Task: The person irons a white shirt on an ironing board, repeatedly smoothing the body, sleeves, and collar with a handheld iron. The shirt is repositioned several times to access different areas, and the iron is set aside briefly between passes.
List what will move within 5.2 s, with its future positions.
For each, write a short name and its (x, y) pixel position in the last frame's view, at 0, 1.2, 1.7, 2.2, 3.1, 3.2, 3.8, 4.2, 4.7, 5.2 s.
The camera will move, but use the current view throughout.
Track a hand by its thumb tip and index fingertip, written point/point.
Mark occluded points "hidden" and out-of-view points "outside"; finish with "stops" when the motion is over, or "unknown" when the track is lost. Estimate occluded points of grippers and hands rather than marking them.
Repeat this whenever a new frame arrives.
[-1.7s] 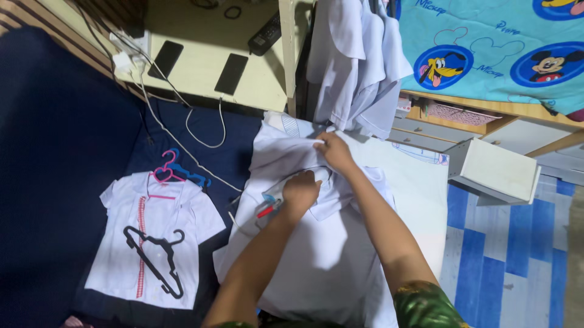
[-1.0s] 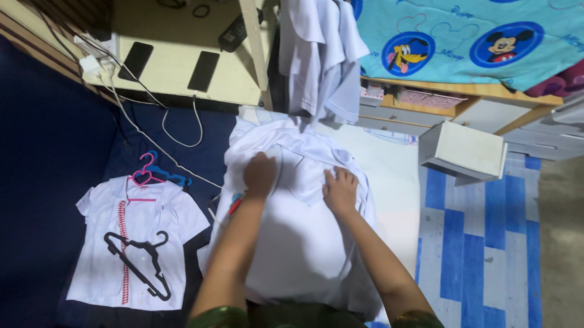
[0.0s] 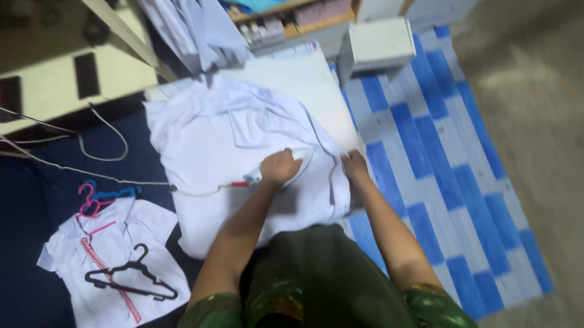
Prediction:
white shirt: (246, 164) (258, 160) (252, 162) (263, 162) (317, 144) (317, 144) (311, 147) (311, 149) (308, 145) (301, 145)
white and blue clothes iron: (283, 170) (213, 197) (159, 235) (125, 173) (147, 69) (146, 68) (148, 70) (150, 77) (143, 85) (143, 85)
left hand: (300, 161)/(287, 157) (223, 174)/(210, 176) (156, 212)/(144, 221) (127, 180)/(108, 178) (155, 85)/(139, 86) (157, 85)/(140, 86) (157, 85)/(144, 85) (163, 91)/(149, 93) (232, 169)/(228, 178) (199, 159)/(196, 166)
right hand: (341, 155)/(346, 156) (344, 175)/(347, 172) (328, 158)/(348, 148) (368, 129)/(368, 131) (424, 139)/(418, 121) (413, 122)/(411, 122) (400, 130)/(402, 129) (395, 129)/(397, 128) (393, 130)/(396, 128) (398, 73)/(390, 66)

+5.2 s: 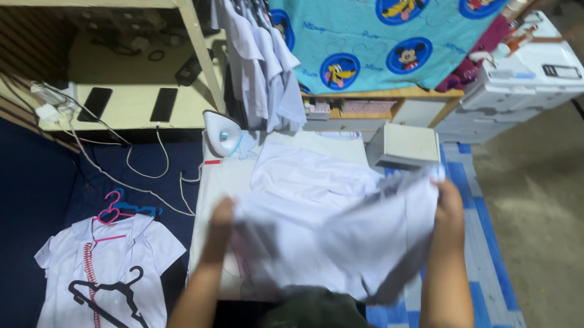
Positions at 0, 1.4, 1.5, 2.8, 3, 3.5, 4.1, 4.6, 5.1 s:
white shirt: (333, 219) (309, 221) (312, 222) (326, 217) (333, 213) (375, 176) (489, 173) outside (437, 206)
left hand: (236, 207)/(230, 211) (221, 240)/(216, 235) (245, 241)/(242, 230) (298, 216)/(315, 212) (301, 188)/(313, 186) (304, 118)/(319, 122) (491, 87)/(495, 84) (517, 318)/(547, 324) (356, 277)/(371, 274)
right hand: (433, 180)/(426, 172) (398, 261)/(404, 260) (397, 249)/(404, 236) (369, 252)/(357, 246) (378, 207)/(375, 198) (499, 166)/(501, 158) outside outside (499, 50)/(499, 43)

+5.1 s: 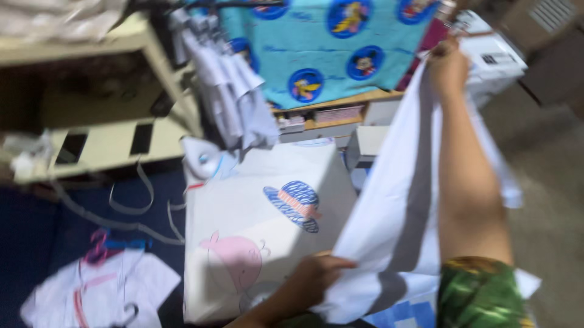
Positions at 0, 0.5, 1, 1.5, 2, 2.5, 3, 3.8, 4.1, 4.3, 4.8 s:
white shirt: (406, 196) (296, 235) (296, 223) (284, 221) (288, 220) (279, 231) (283, 222) (287, 224) (285, 220) (287, 222) (291, 221)
white and blue clothes iron: (202, 159) (202, 159) (202, 159) (202, 159) (202, 159) (202, 159) (201, 155) (232, 215) (229, 210) stops
left hand: (340, 272)/(353, 266) outside/(242, 322) outside outside outside/(201, 326) (194, 199)/(175, 191) (206, 172)/(193, 173) (238, 231)/(233, 220) (240, 227)/(234, 215) stops
right hand: (435, 57)/(434, 52) (253, 138)/(252, 138) (216, 161)/(214, 159) (199, 174)/(199, 171) (223, 204)/(217, 202) (344, 210)/(345, 203) (326, 190)/(324, 177) (319, 173)/(318, 169) (309, 178)/(307, 168) (306, 180)/(301, 173) (313, 165)/(314, 154)

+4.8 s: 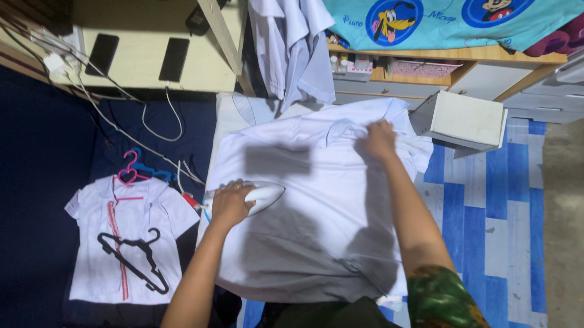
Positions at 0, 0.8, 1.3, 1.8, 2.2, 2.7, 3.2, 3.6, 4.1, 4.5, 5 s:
white shirt: (315, 200) (311, 201) (310, 205) (301, 206) (306, 200) (306, 199) (306, 199) (312, 210) (307, 207) (305, 197) (301, 205)
white and blue clothes iron: (245, 199) (244, 197) (244, 202) (294, 203) (318, 199) (345, 201) (338, 226) (234, 231) (203, 252) (273, 252) (356, 262)
left hand: (255, 204)/(253, 186) (256, 202)/(255, 187) (254, 202)/(253, 188) (304, 200)/(302, 188) (322, 194)/(322, 185) (353, 200)/(351, 191) (351, 219)/(349, 207) (249, 208)/(242, 197) (222, 225)/(217, 211) (292, 233)/(287, 219) (374, 257)/(366, 243)
right hand: (360, 141)/(366, 126) (349, 143)/(351, 137) (328, 186)/(331, 183) (389, 194)/(402, 193) (387, 193)/(392, 191) (397, 186)/(406, 186) (379, 247)/(391, 236) (388, 253)/(396, 244) (390, 249)/(410, 244) (396, 248)/(408, 244) (396, 252)/(405, 248)

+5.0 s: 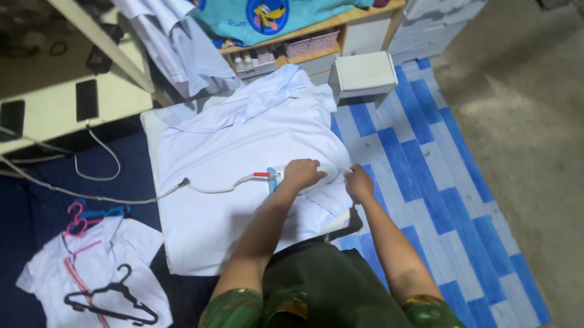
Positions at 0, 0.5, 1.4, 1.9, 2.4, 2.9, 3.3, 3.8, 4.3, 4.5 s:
white shirt: (255, 169) (262, 168) (256, 158) (250, 155) (249, 158) (251, 160) (253, 164) stops
white and blue clothes iron: (306, 175) (229, 191) (173, 236) (223, 217) (263, 203) (214, 213) (161, 231) (184, 218) (246, 185) (203, 189)
left hand: (325, 175)/(316, 170) (241, 179)/(235, 175) (181, 227)/(174, 222) (242, 211)/(235, 204) (284, 196)/(276, 194) (224, 199)/(216, 199) (164, 215)/(162, 218) (197, 205)/(189, 201) (258, 174)/(255, 164) (211, 173)/(204, 163)
right hand: (347, 173)/(354, 168) (354, 173)/(359, 173) (300, 208)/(297, 202) (299, 211)/(296, 203) (300, 214)/(300, 209) stops

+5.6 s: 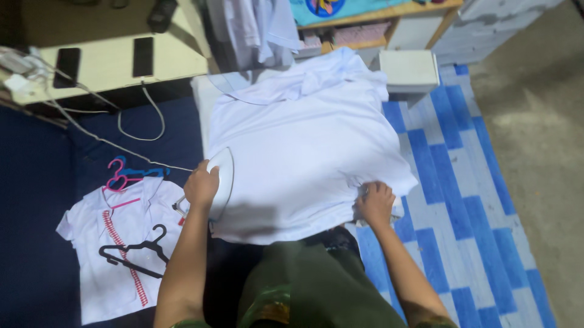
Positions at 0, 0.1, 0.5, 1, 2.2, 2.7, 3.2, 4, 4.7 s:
white shirt: (306, 148) (301, 147) (302, 148) (298, 145) (318, 147) (316, 136) (296, 126) (298, 122) (309, 133)
white and blue clothes iron: (214, 184) (216, 183) (260, 193) (316, 162) (242, 158) (235, 158) (228, 141) (223, 103) (191, 62)
left hand: (216, 167)/(205, 161) (222, 169)/(211, 164) (275, 186)/(268, 179) (334, 163)/(328, 156) (251, 146)/(241, 141) (245, 148)/(235, 143) (246, 140)/(240, 135) (233, 99)/(229, 94) (191, 71)/(181, 67)
right hand: (361, 199)/(366, 185) (366, 192)/(371, 175) (365, 180)/(365, 170) (394, 166)/(403, 163) (414, 168)/(422, 163) (287, 118)/(283, 106) (242, 78)/(233, 64) (250, 71)/(237, 63) (327, 173)/(329, 164)

